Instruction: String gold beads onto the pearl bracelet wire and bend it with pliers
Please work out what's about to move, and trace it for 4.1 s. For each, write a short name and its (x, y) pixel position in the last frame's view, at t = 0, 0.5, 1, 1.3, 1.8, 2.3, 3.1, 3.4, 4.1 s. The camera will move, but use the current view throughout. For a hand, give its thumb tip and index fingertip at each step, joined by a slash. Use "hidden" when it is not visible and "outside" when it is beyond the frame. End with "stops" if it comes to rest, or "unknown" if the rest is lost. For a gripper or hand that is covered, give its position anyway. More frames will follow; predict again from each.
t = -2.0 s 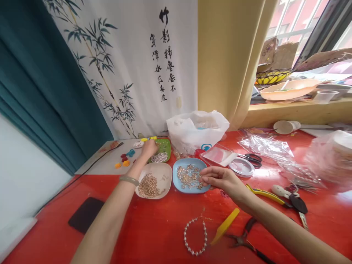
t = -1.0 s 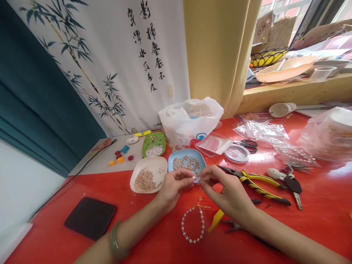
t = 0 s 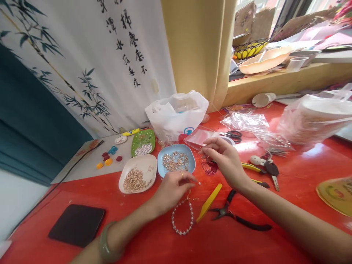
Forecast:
left hand: (193, 183)/(199, 182) (203, 169)/(208, 170) (204, 168)/(210, 172) (198, 162)/(198, 161) (190, 168)/(186, 166) (190, 170)/(187, 166) (188, 169)/(185, 163) (187, 168)/(182, 161) (187, 171)/(178, 161)
right hand: (205, 148)/(206, 146) (212, 141)/(213, 140) (215, 140)/(216, 138) (210, 147)/(209, 145) (199, 169)/(194, 168) (198, 170)/(193, 171) (193, 171)/(189, 170) (193, 170)/(190, 171) (189, 171)/(193, 169)

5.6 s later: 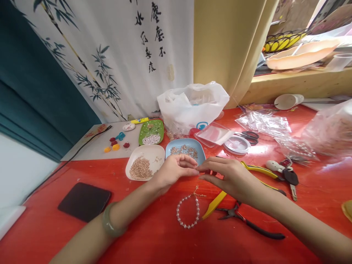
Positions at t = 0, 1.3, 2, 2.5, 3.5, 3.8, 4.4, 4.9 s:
pearl bracelet with gold chain: (188, 210) (188, 210) (190, 217) (198, 201) (195, 179) stops
left hand: (201, 174)/(196, 165) (200, 174)/(201, 165) (199, 192)/(198, 198) (201, 174)/(202, 176) (198, 166)/(193, 166) stops
right hand: (201, 174)/(197, 173) (209, 174)/(203, 176) (209, 168)/(208, 172) (212, 161)/(210, 163) (205, 170)/(204, 172) stops

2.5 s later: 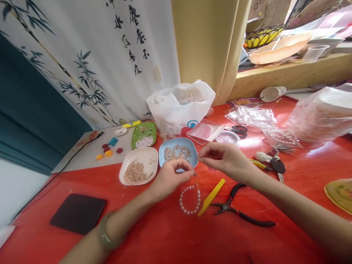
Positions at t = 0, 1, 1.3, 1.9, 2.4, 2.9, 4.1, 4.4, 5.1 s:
pearl bracelet with gold chain: (190, 199) (186, 178) (186, 178) (185, 178) (186, 178) (186, 178) (187, 182) (187, 184) (186, 185)
left hand: (192, 172)/(193, 174) (189, 164)/(185, 165) (189, 164)/(185, 164) (189, 164)/(186, 164) (189, 165)/(186, 165) (190, 165)/(186, 165) (190, 164)/(190, 162) (190, 165)/(193, 161) (191, 166)/(193, 163)
right hand: (201, 158)/(200, 161) (195, 167)/(195, 170) (194, 169)/(195, 171) (195, 169)/(195, 171) (194, 169)/(194, 171) (196, 169)/(194, 171) (195, 164)/(196, 170) (195, 163)/(197, 168) (194, 163)/(195, 167)

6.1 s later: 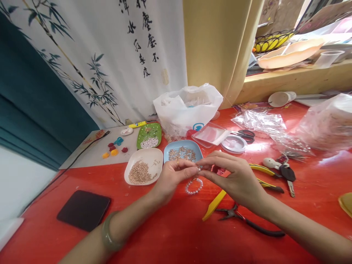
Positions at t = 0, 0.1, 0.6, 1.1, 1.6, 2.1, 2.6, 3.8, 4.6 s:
pearl bracelet with gold chain: (194, 186) (193, 185) (181, 197) (176, 193) (178, 195) (177, 194) (174, 189) (174, 184) hidden
black-handled pliers: (237, 213) (237, 213) (237, 213) (237, 213) (237, 213) (243, 187) (219, 166) (214, 167) (213, 170)
yellow tweezers: (215, 203) (215, 203) (215, 203) (215, 203) (215, 203) (210, 174) (201, 174) stops
small pearl bead: (199, 169) (200, 169) hidden hidden hidden hidden hidden hidden (191, 162)
left hand: (198, 168)/(198, 170) (199, 171)/(198, 169) (203, 177)/(201, 176) (196, 163)/(194, 166) (191, 159)/(192, 161) (190, 158)/(193, 160) (196, 160)/(197, 163) (194, 161)/(197, 163) (192, 163)/(197, 165)
right hand: (200, 170)/(197, 168) (201, 170)/(198, 168) (204, 175)/(198, 173) (208, 164)/(202, 162) (254, 241)/(240, 200) (251, 182)/(237, 192) (222, 171)/(213, 174) (206, 168)/(213, 177) (207, 170)/(211, 172)

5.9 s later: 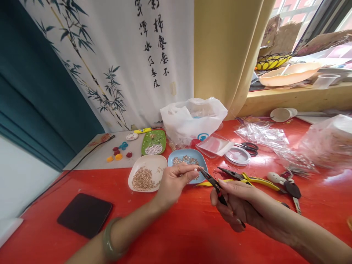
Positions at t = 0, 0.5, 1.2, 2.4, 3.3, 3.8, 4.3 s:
pearl bracelet with gold chain: hidden hidden hidden hidden hidden (180, 181) (208, 186)
black-handled pliers: (217, 188) (216, 186) (221, 186) (224, 186) (224, 186) (226, 184) (222, 187)
left hand: (198, 172)/(201, 168) (200, 173)/(203, 174) (200, 175)/(205, 183) (196, 174)/(203, 167) (196, 175)/(204, 168) (198, 175)/(197, 177) (200, 177)/(207, 175)
right hand: (217, 179)/(215, 204) (216, 182)/(219, 204) (215, 185)/(220, 196) (217, 183)/(220, 193) (217, 184)/(218, 194) (218, 182)/(223, 196) (217, 187)/(223, 198)

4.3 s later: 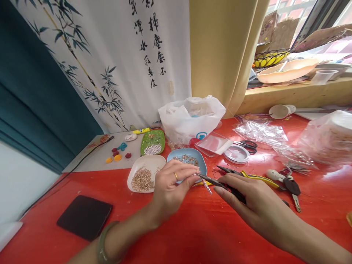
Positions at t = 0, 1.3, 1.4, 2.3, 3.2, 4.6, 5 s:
pearl bracelet with gold chain: (206, 186) (196, 193) (193, 193) (199, 184) (207, 211) (215, 223) (214, 219)
black-handled pliers: (221, 186) (221, 188) (220, 188) (221, 183) (231, 238) stops
left hand: (199, 176)/(205, 175) (201, 181)/(206, 179) (200, 181)/(205, 179) (193, 169)/(198, 170) (199, 173)/(203, 176) (200, 206)/(204, 212) (208, 208)/(206, 203)
right hand: (215, 186)/(222, 197) (218, 189)/(218, 192) (218, 189)/(218, 191) (214, 188)/(216, 188) (202, 203)/(201, 204) (201, 191)/(207, 203) (204, 187)/(207, 201)

